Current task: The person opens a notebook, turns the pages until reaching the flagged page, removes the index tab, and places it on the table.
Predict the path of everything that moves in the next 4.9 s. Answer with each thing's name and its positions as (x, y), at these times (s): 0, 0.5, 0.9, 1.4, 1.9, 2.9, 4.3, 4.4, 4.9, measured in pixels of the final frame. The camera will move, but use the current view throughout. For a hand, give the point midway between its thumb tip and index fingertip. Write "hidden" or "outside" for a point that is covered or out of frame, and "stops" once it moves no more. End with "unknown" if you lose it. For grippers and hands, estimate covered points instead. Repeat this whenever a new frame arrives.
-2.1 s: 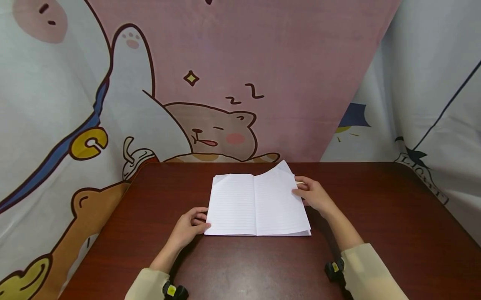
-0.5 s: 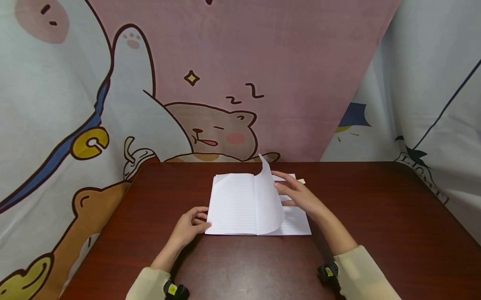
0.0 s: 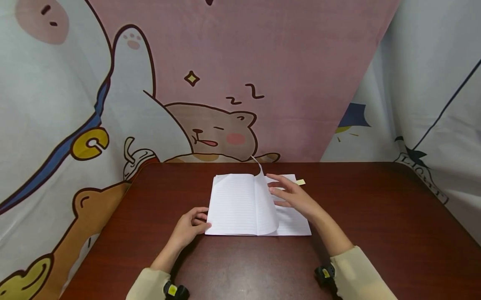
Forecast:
left hand: (215, 218) (215, 218) (215, 218) (214, 218) (214, 217) (214, 217) (265, 204) (268, 203) (265, 208)
right hand: (274, 183) (267, 190) (265, 194) (262, 197) (259, 200) (255, 208) (274, 197) (278, 194) (298, 179)

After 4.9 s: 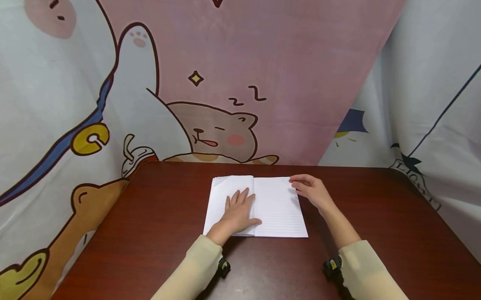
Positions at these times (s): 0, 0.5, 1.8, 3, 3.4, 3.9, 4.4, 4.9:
left hand: (264, 208) (262, 208) (261, 208) (254, 206) (250, 201) (243, 193) (244, 185) (269, 194)
right hand: (297, 181) (301, 182) (298, 184) (295, 179) (290, 180) (282, 178) (273, 177) (266, 177)

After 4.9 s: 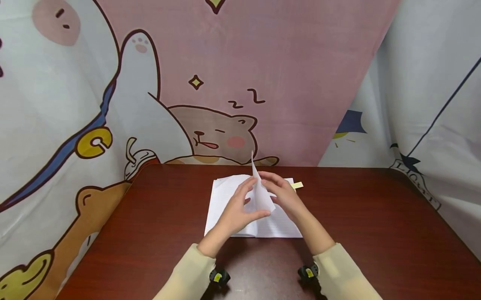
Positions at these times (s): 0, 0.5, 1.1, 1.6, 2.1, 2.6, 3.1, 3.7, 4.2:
left hand: (269, 194) (265, 196) (248, 193) (237, 201) (225, 213) (233, 208) (254, 213) (252, 217) (252, 217)
right hand: (266, 177) (264, 179) (262, 184) (263, 186) (270, 192) (259, 204) (269, 197) (299, 177) (298, 183)

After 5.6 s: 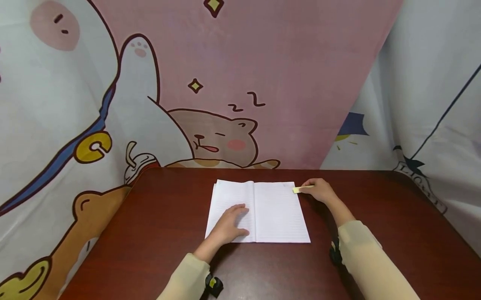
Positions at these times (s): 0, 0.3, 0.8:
yellow index tab: (302, 188) (317, 192) (318, 193)
right hand: (307, 190) (324, 194) (323, 195)

